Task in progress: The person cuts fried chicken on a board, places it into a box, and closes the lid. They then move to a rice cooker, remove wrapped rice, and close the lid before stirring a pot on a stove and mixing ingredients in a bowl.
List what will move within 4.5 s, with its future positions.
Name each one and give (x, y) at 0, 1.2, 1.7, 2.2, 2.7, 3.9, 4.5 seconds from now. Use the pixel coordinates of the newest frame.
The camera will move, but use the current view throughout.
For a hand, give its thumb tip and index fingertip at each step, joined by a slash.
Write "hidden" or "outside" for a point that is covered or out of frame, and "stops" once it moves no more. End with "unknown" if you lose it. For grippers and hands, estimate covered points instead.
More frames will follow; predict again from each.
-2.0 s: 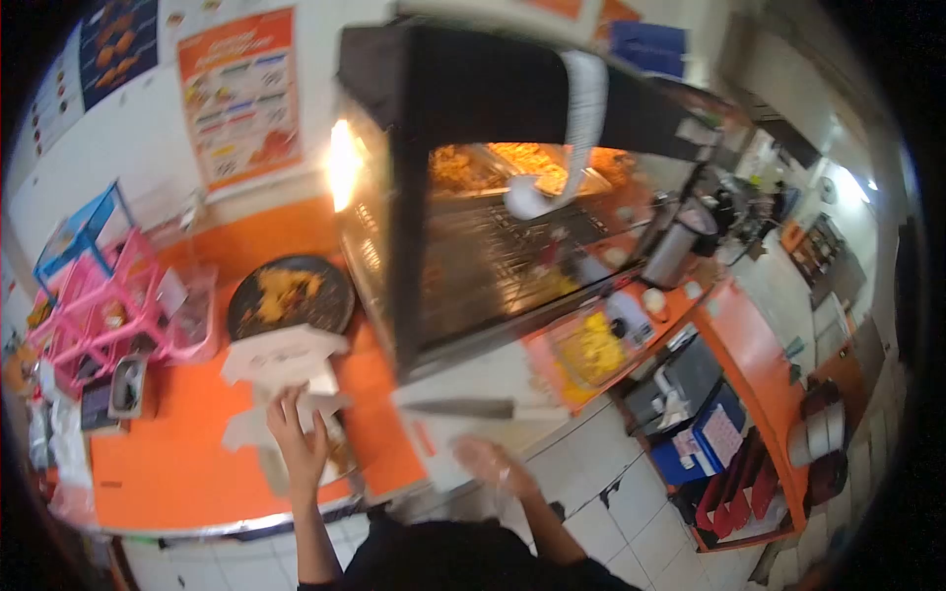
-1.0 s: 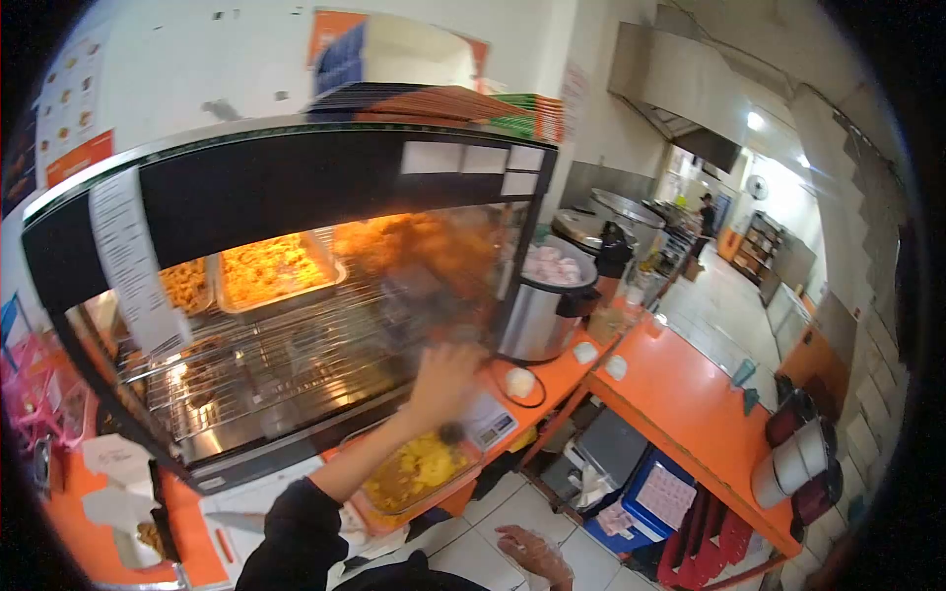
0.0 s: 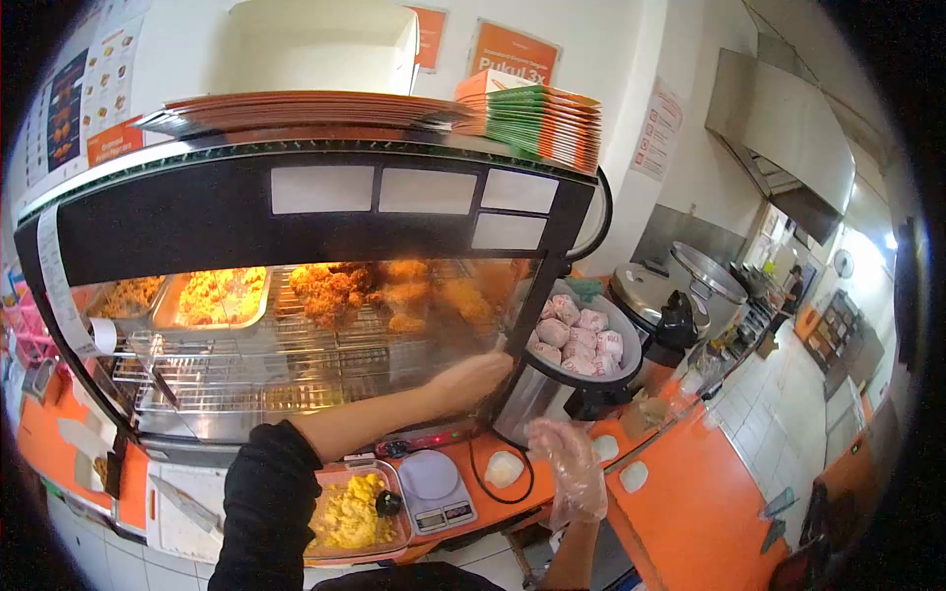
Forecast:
fried chicken fillet: (467, 301) (466, 291) (309, 490) (176, 508) stops
kitchen knife with white handle: (192, 508) (192, 508) (192, 508) (192, 508) (220, 520) (190, 524) (197, 520)
sliding glass door: (443, 332) (357, 352) stops
left hand: (484, 388)/(498, 369) (385, 481)/(392, 453) (196, 515)/(193, 504) (128, 531)/(124, 523) (187, 534)/(161, 497) (158, 474)/(152, 468) (168, 473)/(172, 488)
right hand: (547, 437)/(544, 428) (477, 298)/(482, 294) (315, 496)/(324, 486) (185, 528)/(183, 519) (240, 551)/(242, 538) (193, 530)/(211, 535) (190, 525)/(206, 527)

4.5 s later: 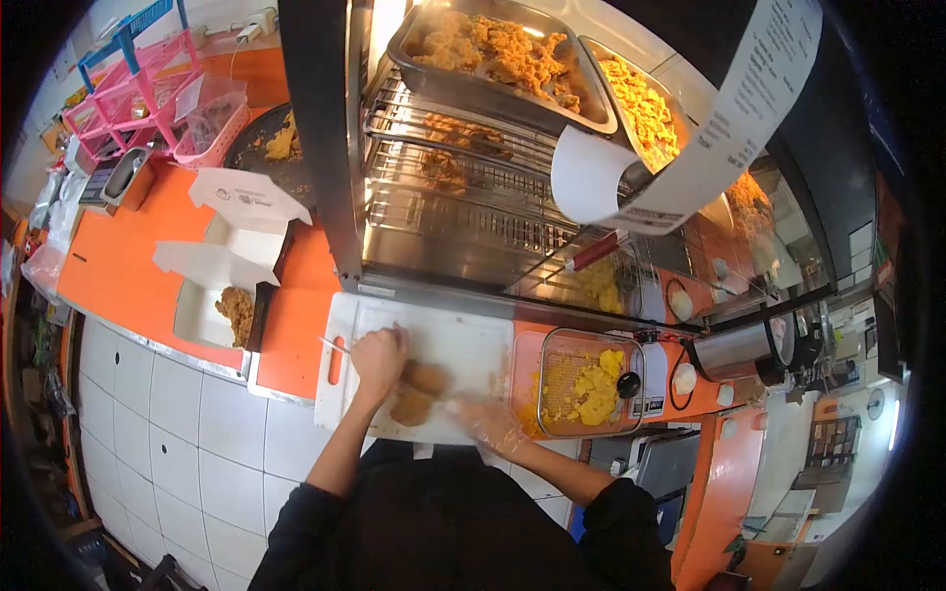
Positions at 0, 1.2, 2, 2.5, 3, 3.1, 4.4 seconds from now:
kitchen knife with white handle: (406, 383) (423, 368) (401, 394) (397, 409) (404, 395) (407, 392) (411, 319)
left hand: (398, 326)/(390, 344) (410, 306)/(401, 323) (398, 341)/(391, 359) (402, 362)/(393, 377) (406, 347)/(398, 363) (410, 345)/(402, 360) (300, 452)/(313, 478)
right hand: (449, 411)/(455, 406) (459, 404)/(472, 403) (450, 439)/(456, 427) (446, 448)/(451, 437) (455, 434)/(460, 421) (457, 438)/(462, 420) (413, 405)/(411, 357)

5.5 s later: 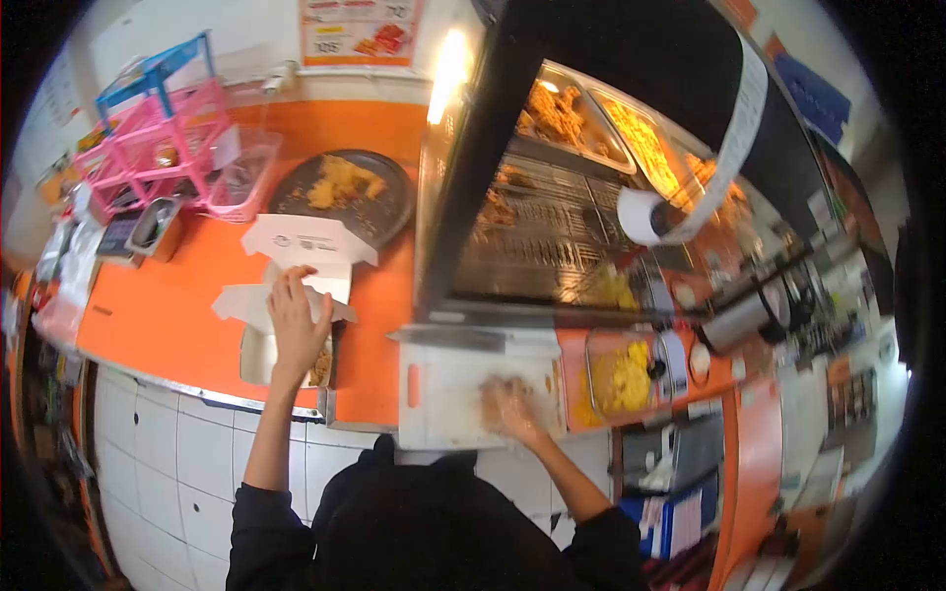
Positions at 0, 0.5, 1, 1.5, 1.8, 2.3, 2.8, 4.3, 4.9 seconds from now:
fried chicken fillet: (500, 402) (507, 400) (322, 293) (331, 294) stops
sliding glass door: (680, 251) (680, 251) (680, 251) (680, 251) (680, 251) (680, 251) (680, 251) (714, 253) (725, 253)
left hand: (325, 296)/(311, 273) (319, 344)/(315, 325) (318, 388)/(310, 361) (320, 376)/(311, 349) (428, 401)/(424, 382) (605, 476)/(602, 458) (607, 397)/(603, 388) (766, 318)/(771, 288) (659, 271)/(655, 280)
right hand: (484, 420)/(489, 383) (490, 398)/(493, 381) (315, 305)/(307, 277) (305, 279)/(298, 269) (474, 415)/(442, 390) (665, 500)/(629, 483) (703, 455)/(677, 439) (751, 402)/(745, 396) (721, 385)/(718, 386)

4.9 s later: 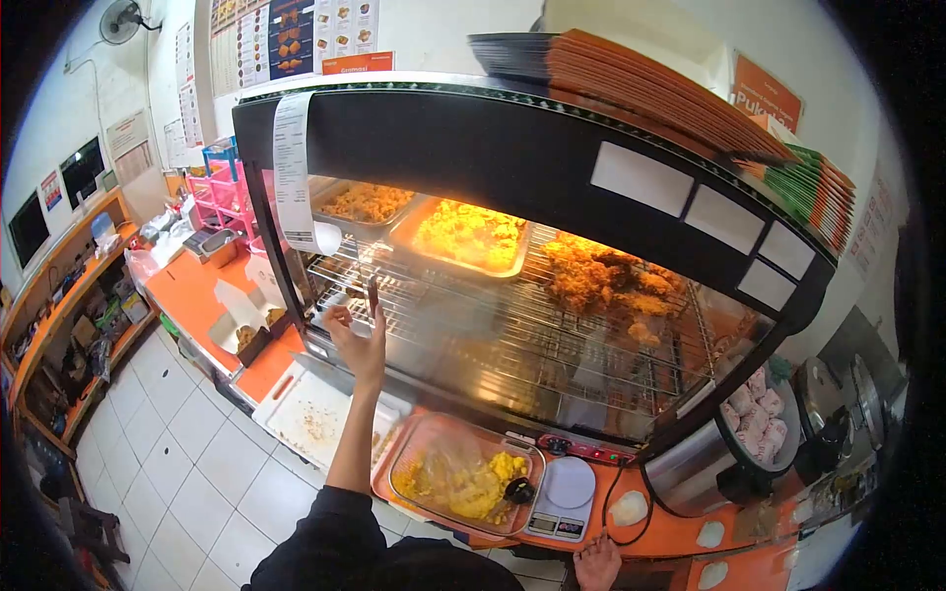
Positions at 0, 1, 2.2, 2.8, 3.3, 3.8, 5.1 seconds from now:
sliding glass door with red handle: (443, 303) (415, 281) (500, 298) stops
yellowish wrapped rice ball: (628, 508) (628, 508) (775, 400) (758, 403) stops
white wrapped rice ball: (709, 533) (709, 533) (709, 533) (709, 533) (710, 535) (768, 543) (753, 420)
white wrapped rice ball: (714, 573) (714, 573) (714, 573) (714, 573) (713, 572) (792, 551) (776, 426)
rice ball in red-printed wrapper: hidden hidden (770, 449) (786, 432) stops
steel rice cooker lid with white labels: (807, 285) (807, 285) (807, 285) (807, 285) (807, 285) (807, 285) (783, 261)
left hand: (378, 310)/(346, 307) (291, 267)/(270, 268) (619, 473)/(605, 473) (671, 481)/(659, 469) (718, 544)/(721, 539) (771, 545)/(799, 521) (713, 477)/(711, 450)
right hand: (614, 542)/(606, 541) (605, 560)/(604, 550) (772, 412)/(780, 390) (795, 439)/(797, 426) (708, 569)/(729, 557) (803, 554)/(803, 529) (836, 248)/(827, 264)

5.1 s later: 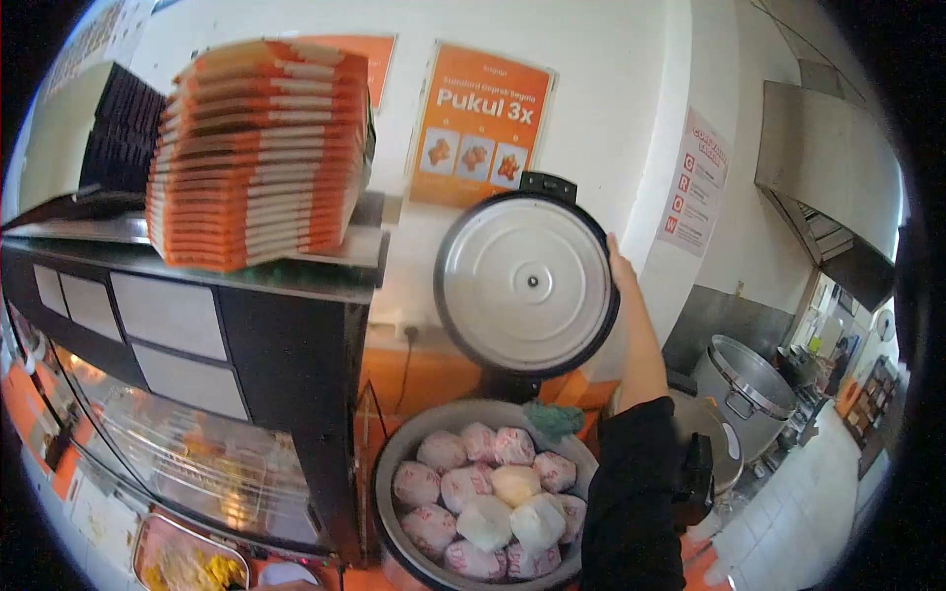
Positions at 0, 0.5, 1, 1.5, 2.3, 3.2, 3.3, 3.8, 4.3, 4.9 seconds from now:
steel rice cooker lid with white labels: (529, 281) (531, 281) (537, 287) (518, 380) (549, 377) (550, 501) (559, 500) (572, 486) (574, 445) (554, 438)
left hand: outside outside outside (658, 539)/(719, 474) (693, 388)/(723, 337) outside outside outside (534, 525)/(523, 500) (530, 508)/(515, 480)
right hand: (618, 233)/(616, 258) (622, 249)/(605, 265) (649, 262)/(644, 264) (668, 423)/(680, 387) (547, 440)/(561, 435) unknown

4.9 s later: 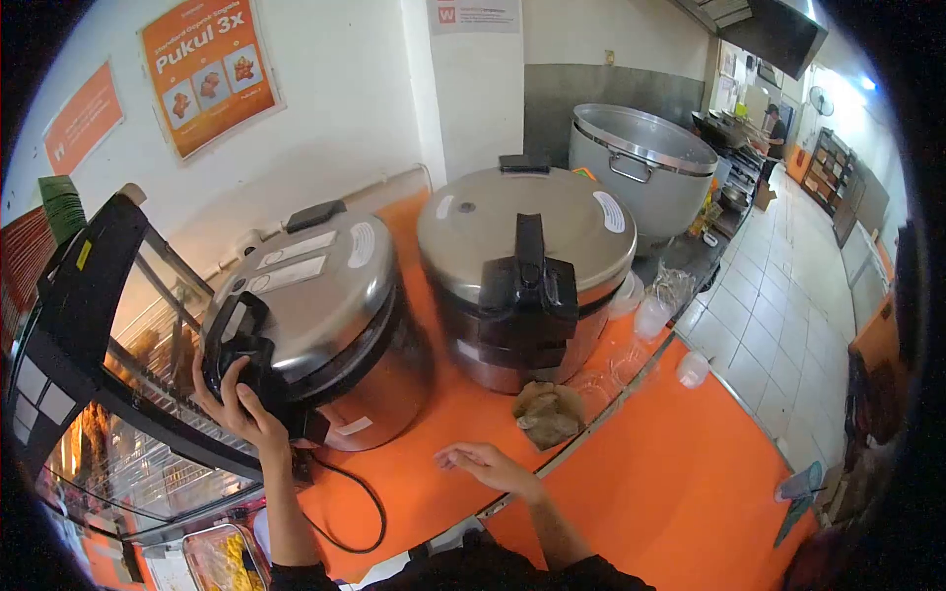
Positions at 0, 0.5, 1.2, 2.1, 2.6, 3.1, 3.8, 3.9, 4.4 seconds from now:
steel rice cooker lid with white labels: (303, 295) (309, 291) (308, 286) (305, 287) (289, 278) stops
steel rice cooker lid with black handle: (526, 232) (526, 232) (526, 232) (526, 232) (526, 232) (521, 226) (530, 130) (534, 126) (534, 121)
colorful orange-edged cloth: (585, 174) (585, 174) (585, 174) (585, 174) (585, 174) (576, 181) (562, 191) (561, 192) (594, 196)
left hand: (238, 384)/(233, 359) (292, 401)/(244, 388) (300, 399)/(246, 390) (298, 405)/(245, 392) (406, 408)/(353, 380) (557, 273)/(525, 233) (549, 24)/(506, 11) (546, 14)/(504, 5) (549, 8)/outside
right hand: (455, 457)/(440, 458) (477, 460)/(474, 448) (433, 389)/(437, 360) (432, 456)/(441, 426) (461, 511)/(456, 492) (561, 483)/(556, 476) (580, 214)/(577, 202) (561, 207)/(558, 196) (569, 207)/(562, 192)

